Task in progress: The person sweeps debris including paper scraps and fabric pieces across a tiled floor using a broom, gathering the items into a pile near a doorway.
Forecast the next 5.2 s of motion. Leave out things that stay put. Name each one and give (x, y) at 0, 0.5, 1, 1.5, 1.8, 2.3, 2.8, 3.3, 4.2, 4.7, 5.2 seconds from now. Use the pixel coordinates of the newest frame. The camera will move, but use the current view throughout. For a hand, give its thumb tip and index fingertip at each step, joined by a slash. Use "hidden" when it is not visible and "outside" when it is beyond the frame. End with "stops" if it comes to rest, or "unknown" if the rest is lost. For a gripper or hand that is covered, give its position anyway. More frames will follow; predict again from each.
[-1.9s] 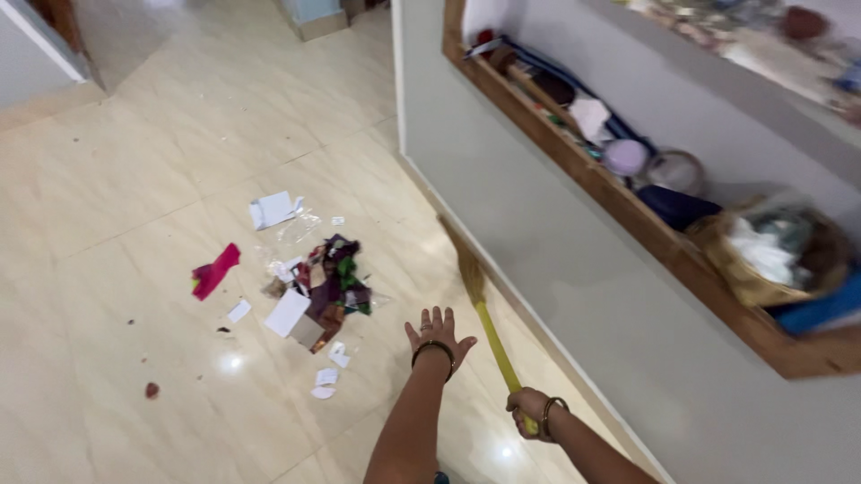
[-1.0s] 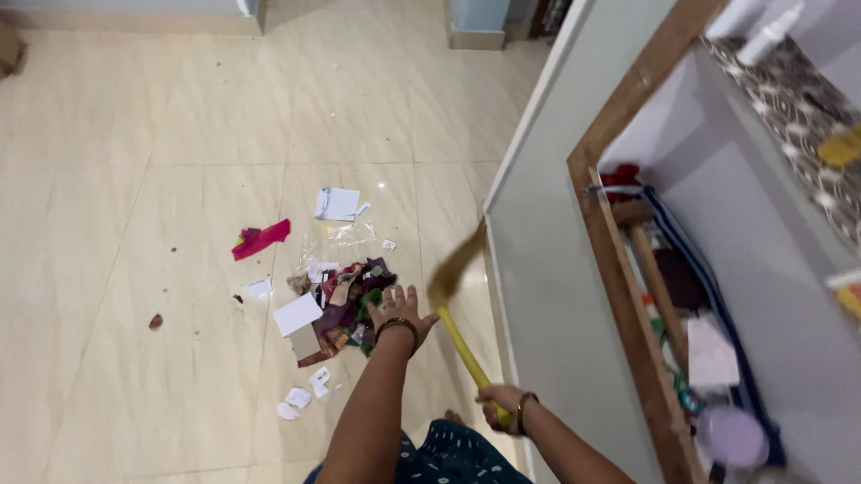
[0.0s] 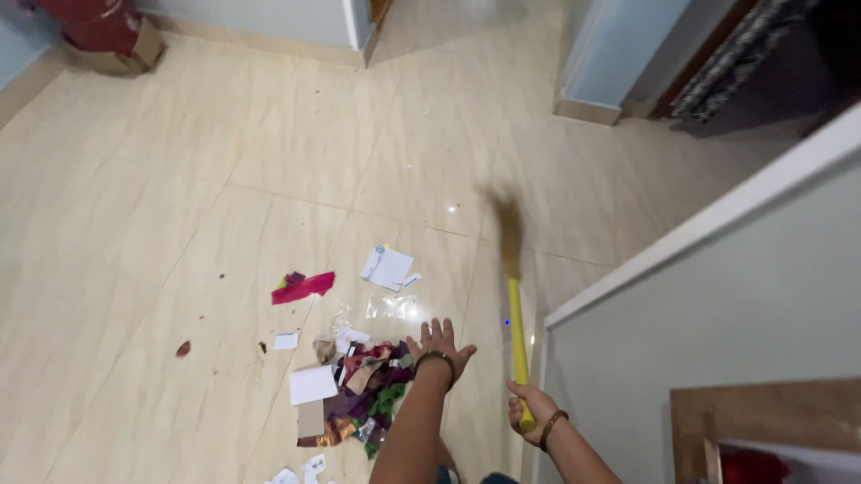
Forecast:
grass broom with yellow handle: (515, 298) (457, 241) (324, 307) outside outside (363, 357) (406, 445) (419, 359) outside (365, 289) (335, 247)
long green and purple fabric strip: (385, 403) (385, 403) (385, 403) (385, 403) (385, 403) (385, 403) (385, 403) (398, 390) (302, 355) (307, 284) (317, 224)
crumpled purple patterned fabric: (358, 393) (358, 393) (358, 393) (358, 393) (358, 393) (358, 393) (358, 393) (363, 364) (373, 264) stops
pink fabric scrap: (303, 286) (303, 286) (303, 286) (303, 286) (303, 286) (285, 322) (343, 211) stops
white rectangular card: (312, 384) (312, 384) (312, 384) (312, 384) (312, 384) (317, 318) (352, 256) (352, 256) hidden hidden hidden
left hand: (475, 353)/(447, 323) (398, 303)/(360, 289) (372, 318)/(329, 320) (332, 408)/(288, 418) (334, 468)/(284, 479) (347, 465)/(305, 467) (349, 430)/(305, 438) (358, 398)/(317, 408) (356, 386)/(323, 396) (362, 365)/(331, 375) (358, 329)/(327, 336)
right hand: (511, 386)/(516, 391) (468, 278)/(474, 284) (445, 335)/(446, 333) (443, 450)/(435, 439) (464, 458)/(456, 452) (473, 361)/(468, 348) (535, 360)/(513, 350) (529, 327)/(519, 317) (458, 387)/(441, 387) (456, 286)/(457, 281) (443, 276)/(439, 263)

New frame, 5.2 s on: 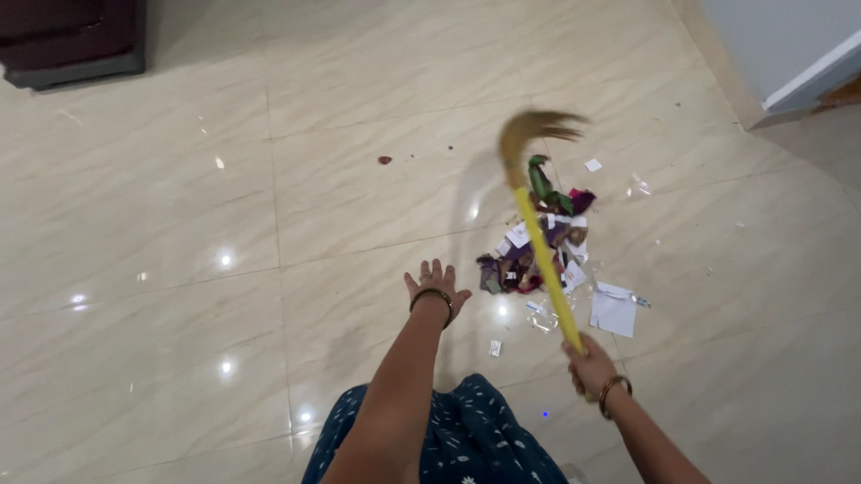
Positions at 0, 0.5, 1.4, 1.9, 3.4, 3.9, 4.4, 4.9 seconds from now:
grass broom with yellow handle: (531, 222) (335, 266) (430, 165) (346, 183) (415, 51) (493, 34) (462, 38) (566, 13)
long green and purple fabric strip: (543, 186) (419, 202) (471, 148) (419, 155) (454, 115) (500, 83) (515, 81) (535, 89)
small reddish-brown scrap: (385, 160) (385, 160) (438, 46) (667, 67) stops
left hand: (466, 288)/(447, 263) (406, 237)/(393, 214) (349, 174)/(342, 157) (345, 138)/(334, 124) (375, 22)/(369, 10) (397, 0)/outside outside outside
right hand: (563, 345)/(574, 332) (417, 334)/(421, 318) (454, 270)/(474, 264) (390, 229)/(398, 226) (438, 114)/(444, 121) (482, 113)/(496, 120) (481, 98)/(491, 104) (560, 70)/(567, 84)

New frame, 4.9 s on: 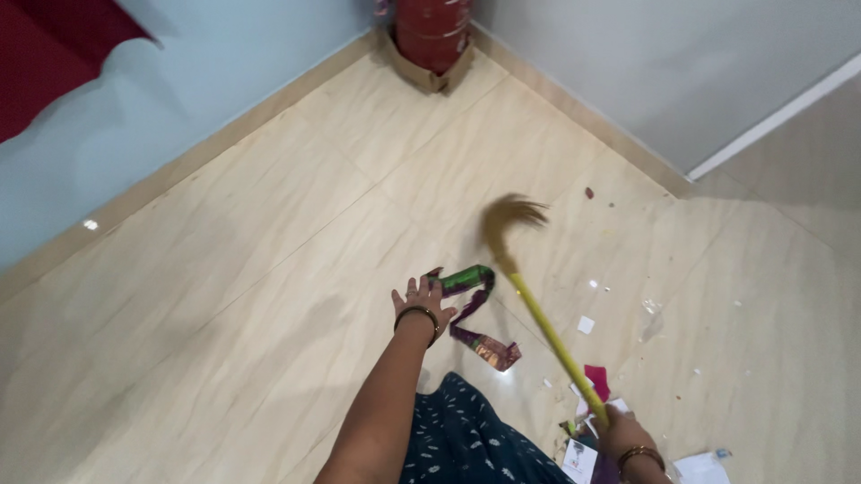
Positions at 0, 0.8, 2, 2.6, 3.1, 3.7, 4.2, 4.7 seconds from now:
grass broom with yellow handle: (529, 300) (560, 235) (517, 139) (488, 38) (606, 125) (572, 170) (673, 156) (666, 112)
left hand: (455, 310)/(438, 280) (464, 196)/(458, 175) (537, 85)/(533, 74) (538, 13)/(539, 8) (577, 45)/(587, 45) (641, 75)/(652, 76) (684, 103)/(700, 109) (708, 88)/(727, 103)
right hand: (592, 417)/(602, 414) (555, 340)/(571, 347) (542, 191)/(549, 204) (510, 107)/(512, 122) (560, 159)/(558, 178) (554, 209)/(545, 224) (585, 174)/(604, 195) (601, 107)/(592, 118)

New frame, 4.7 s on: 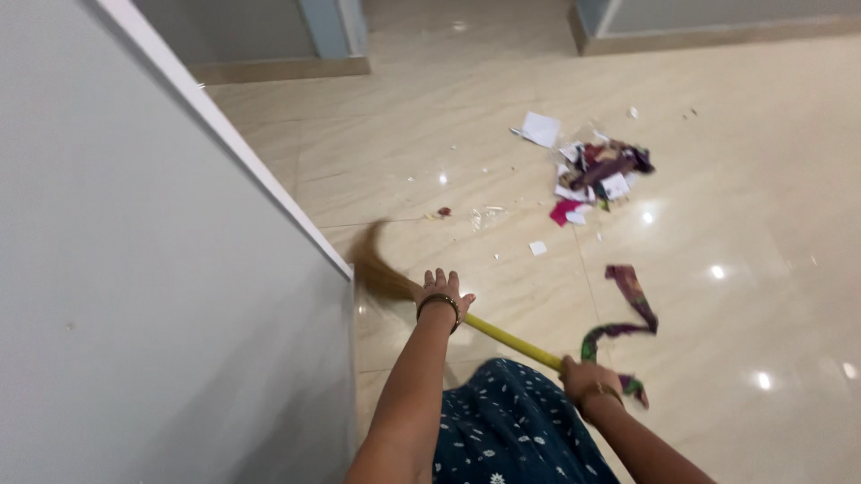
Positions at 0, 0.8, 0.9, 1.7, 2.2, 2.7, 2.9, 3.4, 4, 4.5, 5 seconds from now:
grass broom with yellow handle: (471, 321) outside outside (492, 309) outside (671, 355) (588, 267) (540, 166) (841, 304) (632, 210) (715, 176)
long green and purple fabric strip: (630, 328) (630, 328) (630, 328) (383, 181) (348, 201) stops
crumpled purple patterned fabric: (605, 165) (605, 165) (605, 165) (605, 165) (605, 165) (605, 165) (605, 165) (605, 165) (605, 165) (605, 165) (658, 113)
pink fabric scrap: (564, 211) (564, 211) (564, 211) (564, 211) (564, 211) (564, 211) (599, 181) (540, 169) stops
left hand: (471, 295)/(451, 271) (543, 358)/(536, 323) (537, 361)/(531, 325) (548, 390)/(533, 353) (600, 406)/(583, 366) (604, 318)/(590, 289) (586, 279)/(572, 257) (582, 257)/(558, 258) (638, 211)/(616, 201) (635, 217)/(620, 211) (667, 203)/(650, 196)

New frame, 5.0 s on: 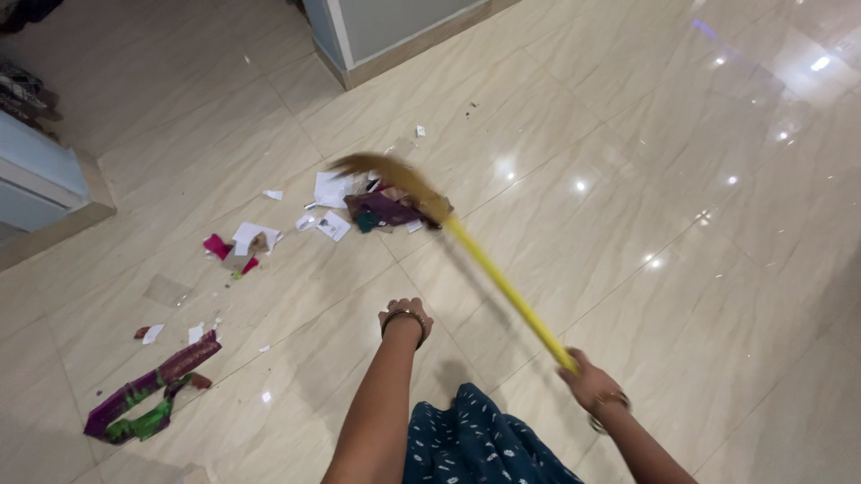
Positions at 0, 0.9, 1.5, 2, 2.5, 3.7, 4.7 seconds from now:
grass broom with yellow handle: (471, 246) (421, 239) (335, 185) (569, 174) (552, 130) (498, 115) (395, 103)
crumpled purple patterned fabric: (387, 206) (372, 178) (204, 203) (206, 256) stops
pink fabric scrap: (219, 247) (219, 247) (139, 213) (137, 281) stops
large white paper sheet: (332, 188) (332, 188) (196, 133) (207, 180) stops
left hand: (428, 321)/(413, 311) (415, 249)/(402, 239) (412, 205)/(401, 194) (429, 168)/(424, 148) (453, 115)/(442, 98) (393, 134)/(377, 115) (395, 93)/(375, 82)
right hand: (559, 369)/(571, 351) (489, 314)/(491, 296) (446, 267)/(447, 244) (564, 260)/(575, 264) (559, 188)/(567, 194) (536, 208)/(553, 204) (467, 142)/(465, 136)

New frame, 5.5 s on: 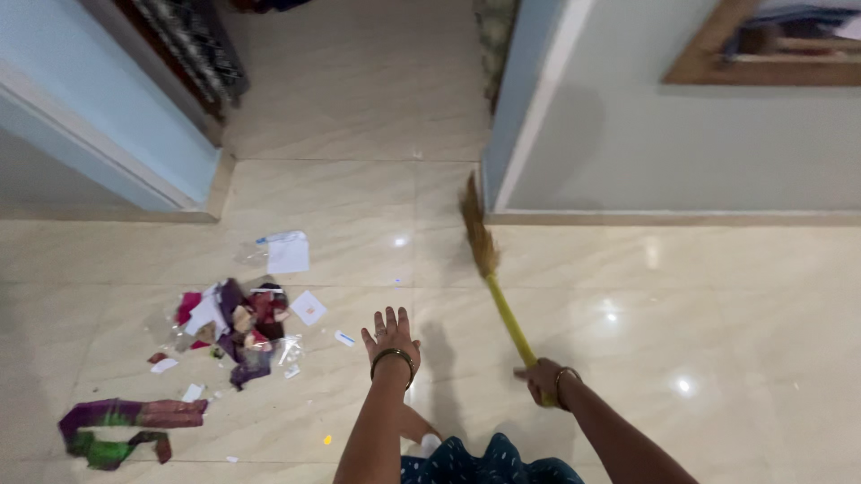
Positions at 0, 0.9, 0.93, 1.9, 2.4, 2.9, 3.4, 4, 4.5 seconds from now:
grass broom with yellow handle: (496, 293) (435, 179) (435, 174) (329, 173) (181, 178) (120, 179) (70, 172) (109, 174) (343, 192)
left hand: (415, 341)/(401, 308) (330, 254)/(305, 234) (331, 249)/(305, 231) (298, 175)/(269, 168) (204, 187)/(171, 189) (127, 179)/(90, 186) (120, 180)/(92, 207) (212, 192)/(203, 222) (288, 160)/(292, 190)
right hand: (514, 363)/(524, 371) (481, 239)/(487, 234) (480, 235)/(485, 232) (397, 182)/(402, 182) (244, 174)/(248, 179) (177, 164)/(180, 168) (119, 156)/(122, 160) (182, 139)/(182, 147) (289, 123)/(286, 141)

